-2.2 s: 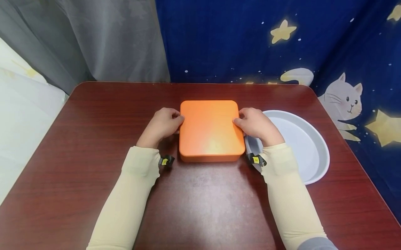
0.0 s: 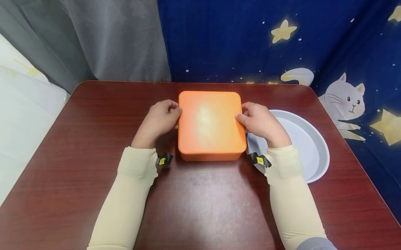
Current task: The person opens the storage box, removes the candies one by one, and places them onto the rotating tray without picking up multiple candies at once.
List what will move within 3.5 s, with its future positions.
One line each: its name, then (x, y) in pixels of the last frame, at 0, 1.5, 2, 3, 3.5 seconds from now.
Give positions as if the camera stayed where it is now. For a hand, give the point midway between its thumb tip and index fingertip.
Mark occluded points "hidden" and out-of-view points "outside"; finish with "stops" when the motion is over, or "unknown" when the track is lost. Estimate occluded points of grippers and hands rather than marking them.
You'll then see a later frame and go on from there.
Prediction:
orange square lid: (211, 122) (208, 110) (209, 106) (209, 100) (210, 102)
left hand: (176, 108) (171, 99) (173, 99) (168, 91) (171, 98)
right hand: (234, 114) (237, 100) (238, 104) (243, 102) (242, 98)

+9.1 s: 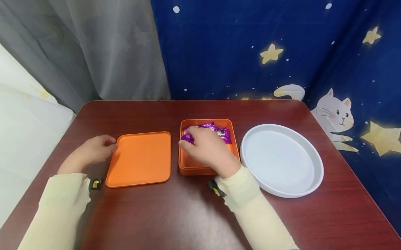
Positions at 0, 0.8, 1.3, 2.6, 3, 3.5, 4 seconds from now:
orange square storage box: (208, 147) (208, 147) (208, 147) (210, 163) stops
left hand: (115, 146) (175, 123) (174, 120) (184, 137) stops
right hand: (179, 139) (216, 118) (212, 120) (198, 135) (193, 140) stops

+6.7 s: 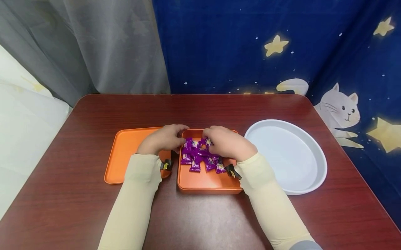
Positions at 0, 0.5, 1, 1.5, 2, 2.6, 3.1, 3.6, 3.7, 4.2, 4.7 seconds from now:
purple wrapped candy: (207, 142) (213, 139) (231, 133) (253, 133) (261, 136) (261, 139) stops
right hand: (203, 145) (208, 141) (225, 136) (248, 137) (257, 139) (257, 139) (257, 136) (254, 132) (252, 131) (233, 135) (213, 148)

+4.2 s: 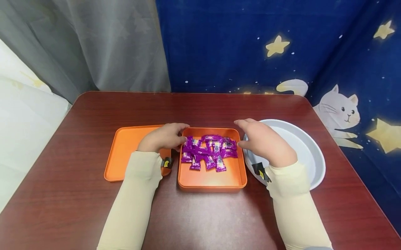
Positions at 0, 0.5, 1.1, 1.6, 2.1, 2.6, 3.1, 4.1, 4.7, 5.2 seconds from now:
purple wrapped candy: (220, 164) (220, 164) (220, 164) (220, 167) (220, 167) hidden hidden (209, 142) (223, 134) (248, 126)
right hand: (234, 135) (213, 146) (208, 159) (210, 163) (209, 160) (210, 157) (208, 152) (207, 147) (217, 134) (244, 125)

